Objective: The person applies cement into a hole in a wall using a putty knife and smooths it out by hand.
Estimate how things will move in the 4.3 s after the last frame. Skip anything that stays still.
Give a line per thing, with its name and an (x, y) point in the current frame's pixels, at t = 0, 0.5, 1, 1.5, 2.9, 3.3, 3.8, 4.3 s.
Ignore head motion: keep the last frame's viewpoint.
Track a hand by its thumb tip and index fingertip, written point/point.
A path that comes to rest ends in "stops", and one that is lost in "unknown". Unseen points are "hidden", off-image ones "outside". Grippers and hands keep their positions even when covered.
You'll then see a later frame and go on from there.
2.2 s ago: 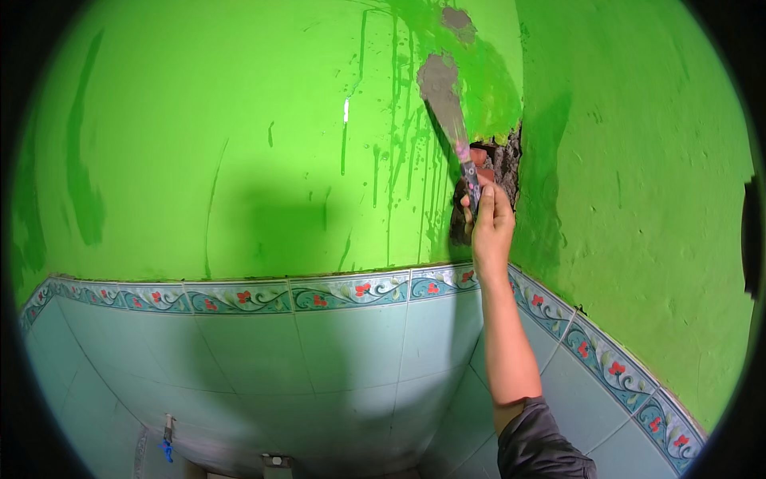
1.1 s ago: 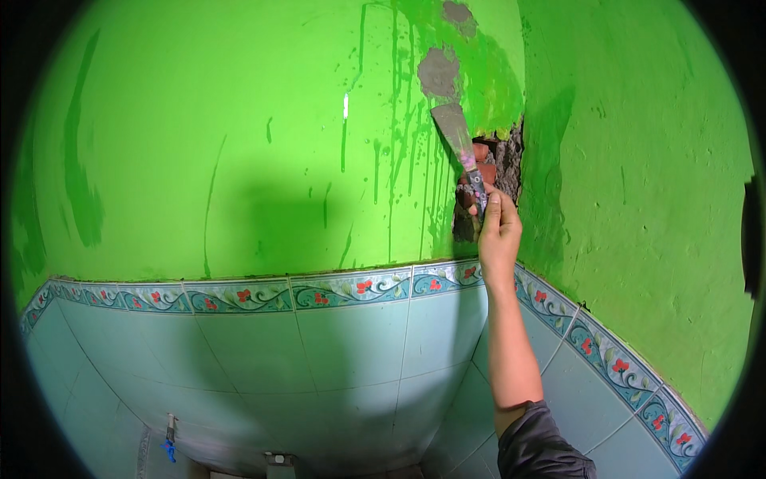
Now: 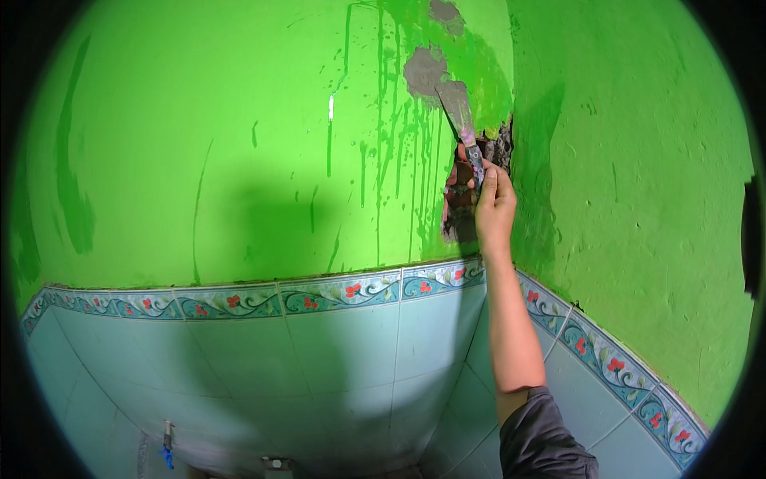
metal putty knife: (466, 134) (485, 139) (466, 127) (460, 128) (472, 143) (464, 143) (463, 146) (458, 138)
right hand: (489, 170)/(478, 164) (499, 183)/(492, 170) (473, 186)/(481, 150) (468, 187)/(469, 147) (475, 201)/(480, 166) (472, 203)/(473, 168) (474, 207)/(476, 172) (467, 204)/(471, 168)

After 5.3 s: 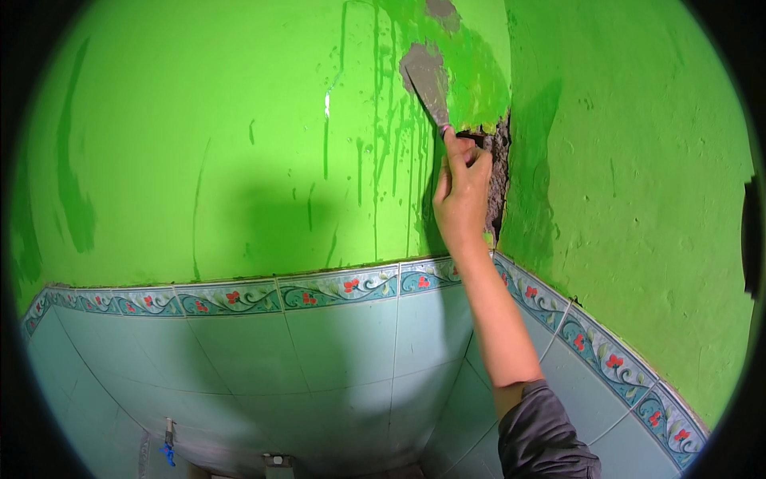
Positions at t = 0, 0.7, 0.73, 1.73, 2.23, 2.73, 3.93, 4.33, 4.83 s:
metal putty knife: (439, 114) (317, 367) (317, 374) outside outside outside outside outside (296, 472)
small white cement bucket: hidden outside outside outside outside outside outside outside (285, 476)
right hand: (448, 171)/(450, 136) (362, 394)/(351, 376) (359, 400)/(346, 383) outside/(305, 475) outside outside outside outside (311, 464)/(306, 464)

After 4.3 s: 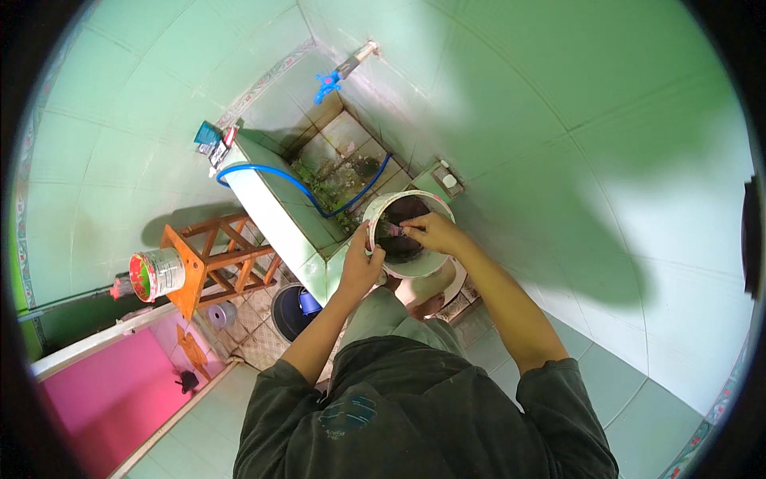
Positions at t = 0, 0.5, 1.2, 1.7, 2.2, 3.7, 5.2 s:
metal putty knife: (399, 230) (478, 261) (676, 427) hidden hidden hidden hidden
small white cement bucket: (408, 232) (462, 250) (499, 260) (499, 262) (491, 260) (499, 268) (511, 285)
left hand: (380, 246)/(368, 220) (412, 251)/(410, 224) (461, 239)/(452, 234) (475, 246)/(468, 221) (472, 248)/(459, 221) (481, 255)/(468, 221) (493, 272)/(478, 238)
right hand: (405, 233)/(403, 226) (504, 278)/(495, 263) (646, 455)/(661, 435) unknown

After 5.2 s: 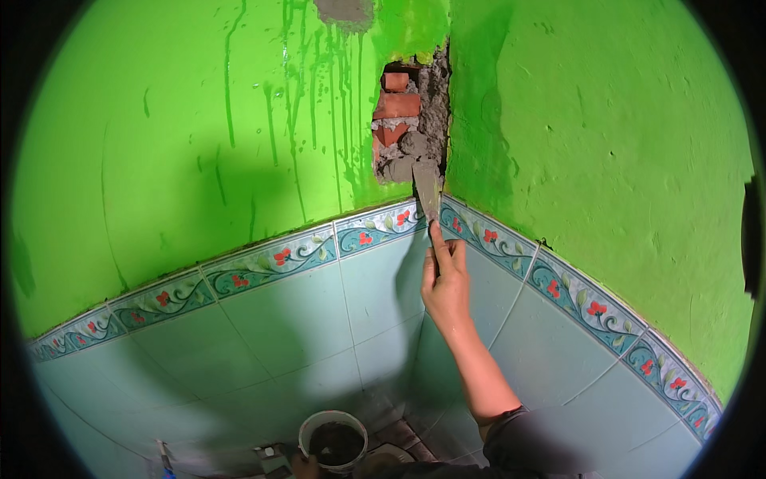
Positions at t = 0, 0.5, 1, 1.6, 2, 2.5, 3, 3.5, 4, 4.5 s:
metal putty knife: (431, 207) (416, 299) (374, 420) (351, 434) (323, 459) outside outside outside outside outside
small white cement bucket: (333, 439) (337, 432) (359, 426) (348, 430) (327, 462) outside outside outside stops
left hand: (317, 451)/(300, 450) (317, 449)/(310, 451) (334, 440)/(329, 440) (322, 445)/(314, 448) outside outside outside outside outside outside
right hand: (431, 257)/(436, 227) (446, 336)/(440, 311) (384, 423)/(388, 423) (359, 436)/(364, 438) (337, 463)/(339, 463) outside outside outside outside outside

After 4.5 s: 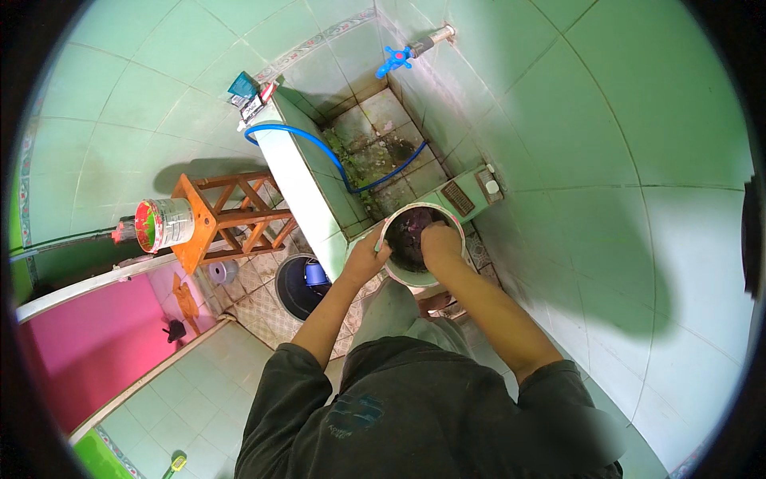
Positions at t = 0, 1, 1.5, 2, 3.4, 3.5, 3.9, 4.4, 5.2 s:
metal putty knife: (427, 224) (414, 235) (418, 238) (437, 254) (421, 242) (421, 240) (434, 248) (479, 276) hidden
small white cement bucket: (423, 243) (421, 243) (430, 244) (430, 245) (429, 240) (430, 239) (429, 238) (435, 237) (510, 263)
left hand: (388, 244)/(385, 219) (389, 242)/(387, 220) (397, 240)/(397, 219) (398, 240)/(397, 220) (397, 234)/(397, 217) (397, 234)/(397, 217) (394, 225)/(392, 210) (410, 218)/(413, 207) (490, 238)/(490, 237)
right hand: (434, 243)/(435, 238) (415, 244)/(415, 238) (426, 251)/(431, 247) (444, 270)/(449, 269) (420, 244)/(426, 245) (421, 244)/(427, 245) (442, 261)/(448, 252) (492, 307)/(495, 284) unknown

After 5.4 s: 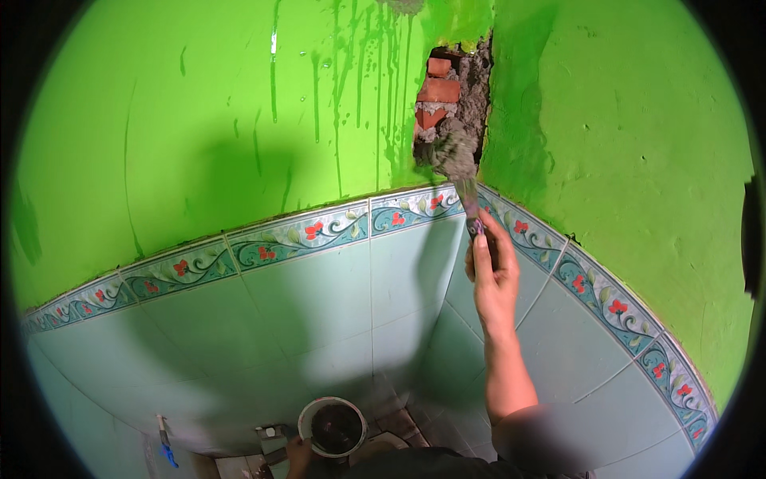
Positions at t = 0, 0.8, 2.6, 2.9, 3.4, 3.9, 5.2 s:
metal putty knife: (468, 198) (441, 171) (444, 197) (463, 166) (472, 180) (452, 263) (297, 461)
small white cement bucket: (332, 426) (334, 428) (346, 424) (348, 424) (343, 426) (350, 421) (295, 475)
left hand: (306, 440)/(307, 441) (316, 433)/(310, 433) (327, 428)/(320, 429) (329, 429)/(324, 435) (325, 433)/(320, 434) (326, 431)/(317, 430) outside
right hand: (478, 238)/(480, 216) (432, 211)/(444, 179) (453, 245)/(455, 217) (464, 209)/(468, 183) (471, 227)/(477, 201) (472, 307)/(468, 284) (308, 466)/(305, 462)

